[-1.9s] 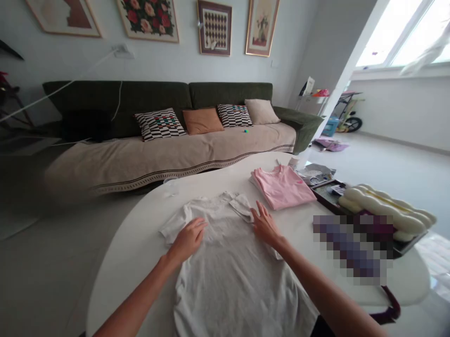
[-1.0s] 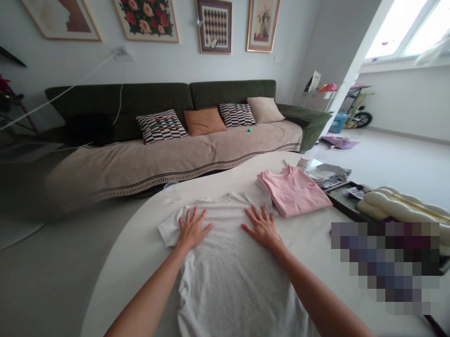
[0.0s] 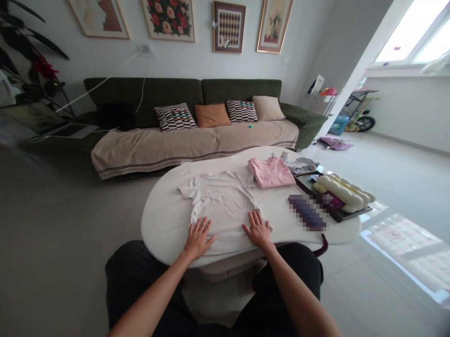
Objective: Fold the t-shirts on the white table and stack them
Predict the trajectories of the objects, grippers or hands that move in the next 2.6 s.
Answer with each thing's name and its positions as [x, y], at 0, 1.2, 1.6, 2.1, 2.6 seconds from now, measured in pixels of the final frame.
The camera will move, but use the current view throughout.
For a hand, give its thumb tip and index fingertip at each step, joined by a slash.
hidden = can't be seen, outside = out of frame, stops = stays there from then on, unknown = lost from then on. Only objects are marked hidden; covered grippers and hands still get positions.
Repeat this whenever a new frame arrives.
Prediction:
light grey t-shirt with blue lettering: [223, 208] [224, 208] [222, 203] [222, 197] [224, 205]
left hand: [214, 237]/[212, 222] [191, 251]/[198, 239] [190, 231]/[196, 229] [189, 219]/[192, 217] [188, 243]/[192, 245]
right hand: [244, 225]/[250, 212] [272, 236]/[263, 225] [265, 213]/[264, 216] [268, 206]/[268, 207] [271, 227]/[272, 228]

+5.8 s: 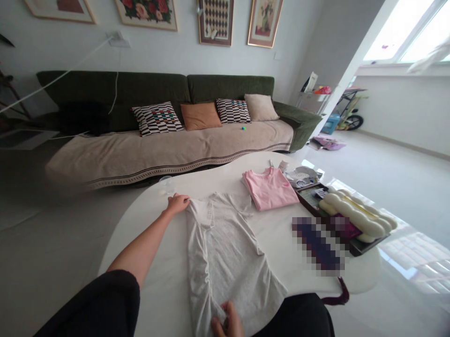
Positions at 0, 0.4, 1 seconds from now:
light grey t-shirt with blue lettering: [229, 257] [222, 253] [222, 252]
left hand: [188, 202]/[190, 202] [187, 204]/[189, 199] [229, 211]/[225, 204]

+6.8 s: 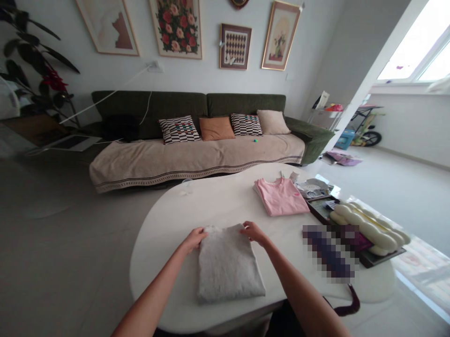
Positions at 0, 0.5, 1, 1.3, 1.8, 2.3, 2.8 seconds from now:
light grey t-shirt with blue lettering: [229, 264] [226, 264] [230, 264] [231, 260] [233, 250] [240, 266] [259, 260]
left hand: [212, 235]/[212, 236] [207, 235]/[204, 226] [206, 256]/[200, 247] [212, 266]/[214, 265] [262, 270]/[264, 258] [218, 267]/[214, 260] [251, 258]/[247, 244]
right hand: [239, 230]/[240, 228] [236, 235]/[237, 222] [215, 256]/[222, 238] [213, 261]/[221, 243] [271, 250]/[244, 247] [257, 250]/[258, 249] [272, 251]/[271, 245]

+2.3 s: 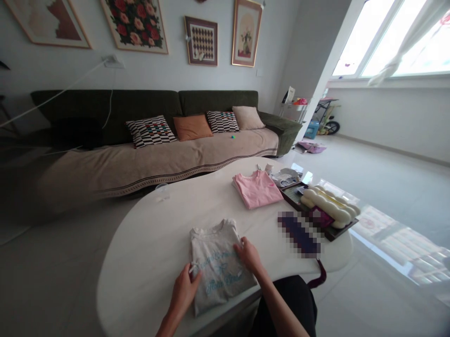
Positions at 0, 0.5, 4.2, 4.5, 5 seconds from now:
light grey t-shirt with blue lettering: [220, 266] [237, 256] hidden hidden hidden
white t-shirt with blue cartoon print: hidden hidden [151, 259] [174, 258] [210, 195]
left hand: [198, 271]/[194, 265] [228, 256]/[225, 242] unknown
right hand: [236, 246]/[237, 245] [250, 245]/[249, 239] [180, 250]/[177, 248] [199, 268]/[204, 268] [326, 180]/[327, 175]

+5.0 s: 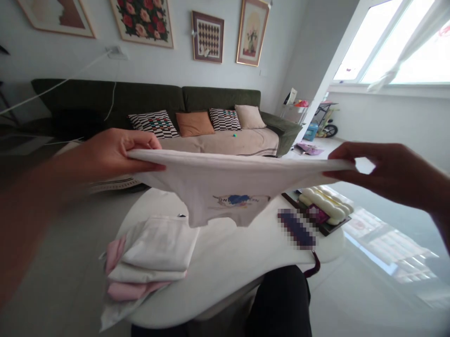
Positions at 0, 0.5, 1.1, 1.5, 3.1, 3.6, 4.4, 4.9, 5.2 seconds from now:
white t-shirt with blue cartoon print: [231, 183] [254, 227] [244, 175] [239, 228] [237, 229] [236, 226] [235, 225] [247, 225] [247, 225]
left hand: [157, 167]/[154, 160] [177, 156]/[172, 151] [199, 187]/[202, 186] [217, 254]/[217, 255] [196, 194]/[189, 194] [189, 204]/[188, 200] [189, 205]/[188, 194] [225, 198]/[225, 191] [223, 191]/[223, 184]
right hand: [332, 174]/[331, 170] [325, 166]/[326, 165] [294, 186]/[291, 184] [284, 242]/[276, 239] [248, 237]/[248, 225] [220, 250]/[221, 233] [212, 269]/[208, 269] [240, 255]/[241, 251] [239, 258]/[240, 250]

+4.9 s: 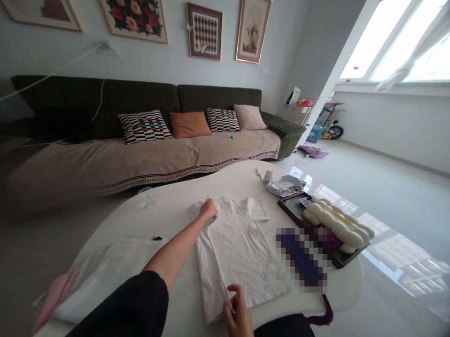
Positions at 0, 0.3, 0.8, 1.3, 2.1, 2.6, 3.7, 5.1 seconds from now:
white t-shirt with blue cartoon print: [238, 253] [238, 253] [234, 252] [230, 249] [229, 254] [228, 257] [220, 259] [218, 263]
left hand: [214, 214]/[214, 204] [211, 205]/[212, 196] [197, 208]/[196, 208] [198, 209]/[196, 206] [214, 224]/[213, 211] [232, 220]/[231, 210] [215, 202]/[215, 205] [205, 214]/[209, 209]
right hand: [225, 301]/[227, 292] [223, 305]/[226, 292] [226, 310]/[220, 286] [199, 309]/[203, 280] [204, 307]/[206, 280] [265, 287]/[267, 269] [258, 317]/[240, 287] [257, 317]/[243, 294]

